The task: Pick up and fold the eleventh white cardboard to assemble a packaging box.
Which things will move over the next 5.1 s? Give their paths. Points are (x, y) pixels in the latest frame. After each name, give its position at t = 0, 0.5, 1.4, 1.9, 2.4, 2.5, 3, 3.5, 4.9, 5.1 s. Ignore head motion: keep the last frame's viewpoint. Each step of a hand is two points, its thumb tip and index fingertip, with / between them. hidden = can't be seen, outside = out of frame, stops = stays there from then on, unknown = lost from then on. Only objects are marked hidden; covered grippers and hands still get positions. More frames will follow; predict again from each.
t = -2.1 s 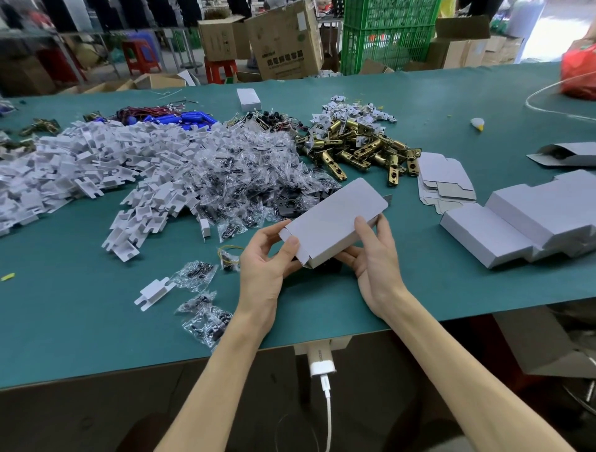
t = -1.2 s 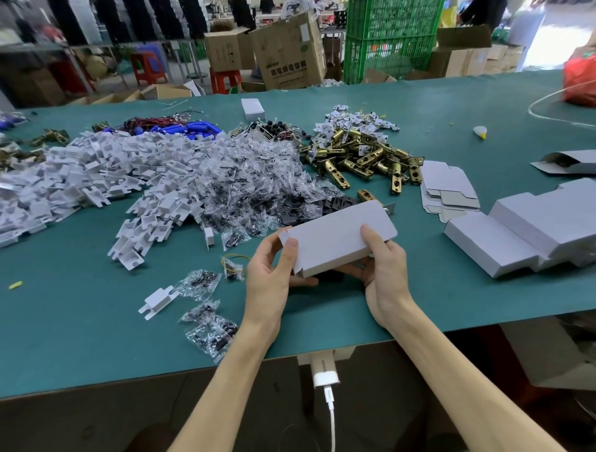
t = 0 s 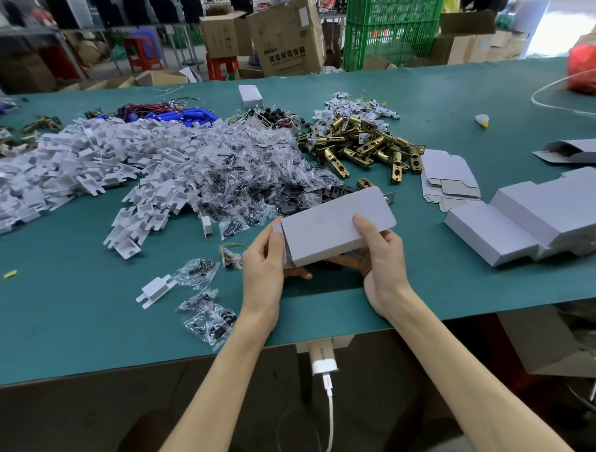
white cardboard packaging box: (336, 226) (333, 226) (331, 234) (332, 234) (334, 234) (333, 235) (331, 235) (309, 219) (309, 224) (301, 224)
left hand: (278, 229)/(291, 219) (277, 226)/(291, 219) (271, 225)/(295, 228) (274, 220)/(300, 221) (296, 231)/(287, 215) (296, 231)/(282, 212) (291, 231)/(272, 207) (267, 231)/(288, 230) (287, 229)/(298, 233) (280, 227)/(290, 231)
right hand: (352, 217)/(351, 215) (345, 219)/(341, 216) (338, 234)/(339, 228) (340, 232)/(339, 228) (338, 233)/(338, 225) (338, 233)/(337, 226) (337, 234)/(335, 224) (318, 242)/(336, 204) (323, 236)/(318, 221) (327, 231)/(321, 222)

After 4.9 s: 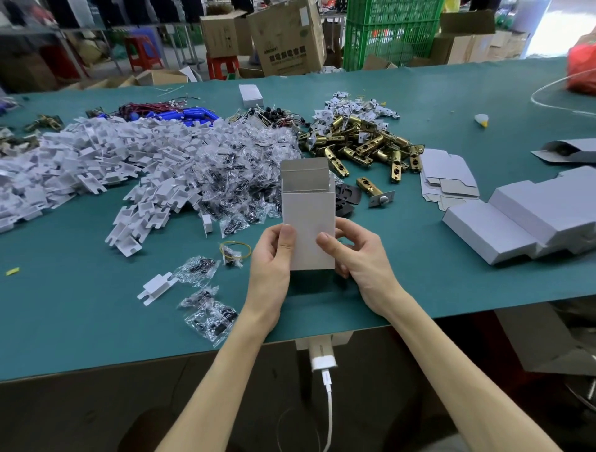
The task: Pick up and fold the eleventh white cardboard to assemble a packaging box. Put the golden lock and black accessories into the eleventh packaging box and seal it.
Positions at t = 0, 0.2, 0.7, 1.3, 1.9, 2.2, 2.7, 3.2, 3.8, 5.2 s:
white cardboard packaging box: (308, 222) (300, 222) (289, 229) (279, 227) (305, 231) (308, 226) (313, 231) (313, 230) (314, 235) hidden
golden lock latch: (374, 192) (374, 192) (374, 192) (374, 192) (369, 196) (386, 163) (308, 169) (308, 176) hidden hidden
left hand: (287, 227)/(298, 231) (280, 225)/(290, 229) (278, 209)/(284, 218) (241, 210)/(263, 215) (293, 213)/(291, 210) (297, 212)/(292, 203) (306, 218)/(296, 203) (308, 219)/(297, 203) (310, 223)/(299, 207) unknown
right hand: (322, 234)/(318, 219) (326, 229)/(320, 220) (320, 235)/(318, 228) (334, 225)/(333, 218) (371, 207)/(379, 203) (362, 177)/(377, 174) (288, 172)/(311, 160) (294, 190)/(303, 173) (292, 195)/(293, 192) (199, 228)/(201, 219)

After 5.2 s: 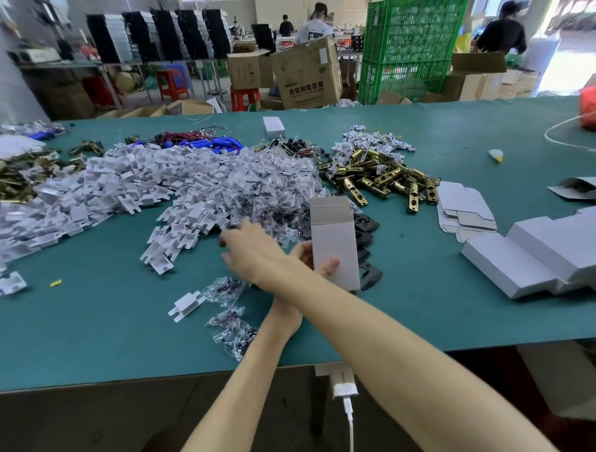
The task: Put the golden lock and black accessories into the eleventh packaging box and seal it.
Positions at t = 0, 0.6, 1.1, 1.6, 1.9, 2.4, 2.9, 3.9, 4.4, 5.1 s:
white cardboard packaging box: hidden hidden (336, 258) (338, 254) (338, 254) (325, 245) (324, 246) (325, 245) (325, 245) (329, 247)
small white plastic part: hidden (221, 241) (301, 204) (356, 221) hidden hidden hidden hidden hidden hidden
black strike plate: (369, 277) (369, 277) (369, 277) (369, 277) (369, 277) (365, 272) (375, 287) (378, 291) (383, 258) (378, 241)
right hand: (229, 251)/(230, 242) (223, 244)/(231, 249) (306, 188)/(305, 191) (349, 209)/(344, 210) (350, 215)/(348, 216) (356, 267)/(363, 259) (369, 285)/(380, 275) (363, 289)/(382, 286) (373, 246)/(384, 246) (380, 233)/(382, 240)

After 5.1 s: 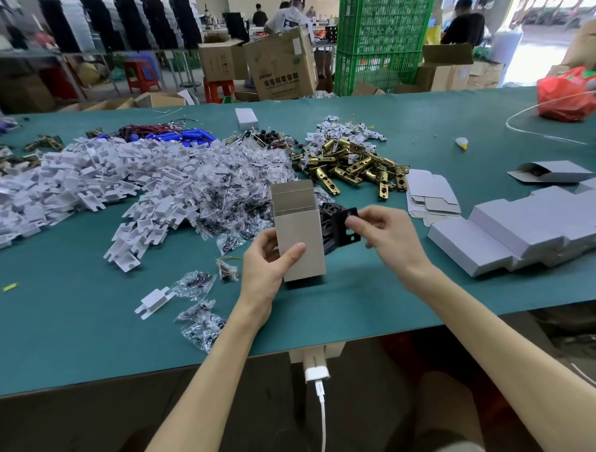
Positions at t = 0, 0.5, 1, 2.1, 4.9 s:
black strike plate: (346, 227) (307, 208) (305, 210) hidden hidden
right hand: (348, 219)/(350, 226) (312, 192)/(306, 195) (317, 193)/(306, 199) (300, 213)/(299, 218) unknown

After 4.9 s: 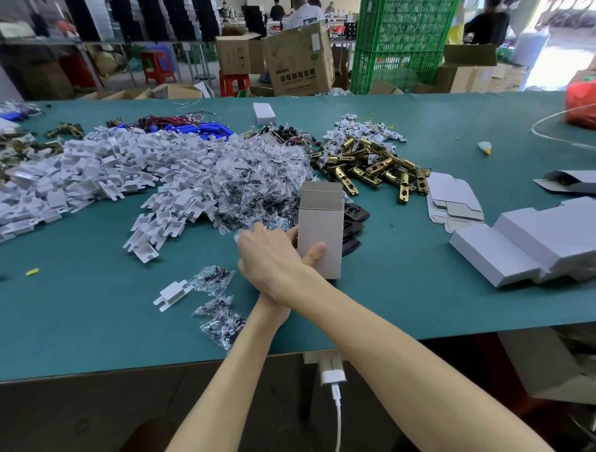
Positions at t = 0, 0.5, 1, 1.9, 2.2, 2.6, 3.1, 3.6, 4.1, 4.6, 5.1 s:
white cardboard packaging box: hidden hidden (323, 252) (324, 241) (320, 239) (319, 255) (322, 274) (321, 276) (322, 286) (321, 286) (328, 288)
small clear accessory bag with yellow loop: hidden hidden (254, 193) (341, 212) hidden hidden hidden hidden hidden hidden hidden

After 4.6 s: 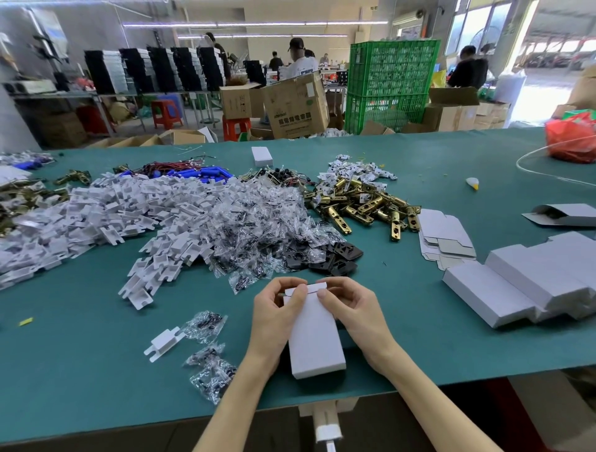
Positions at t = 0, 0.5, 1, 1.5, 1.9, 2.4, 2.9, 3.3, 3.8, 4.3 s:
white cardboard packaging box: (314, 331) (320, 333) (319, 332) (319, 332) (318, 332) (320, 332) (325, 331) (326, 331) (325, 334) (333, 334)
left hand: (305, 288)/(302, 287) (303, 288)/(298, 295) (300, 287)/(292, 299) (300, 289)/(293, 297) (301, 288)/(294, 296) (302, 287)/(296, 296) (303, 287)/(301, 293) (302, 285)/(302, 297) (309, 289)/(295, 301) (315, 292)/(312, 295)
right hand: (320, 292)/(319, 285) (320, 290)/(317, 283) (313, 301)/(316, 277) (315, 302)/(318, 283) (315, 302)/(323, 293) (318, 301)/(325, 291) (323, 300)/(327, 289) (321, 296)/(329, 291) (317, 300)/(328, 296) (329, 291)/(332, 283)

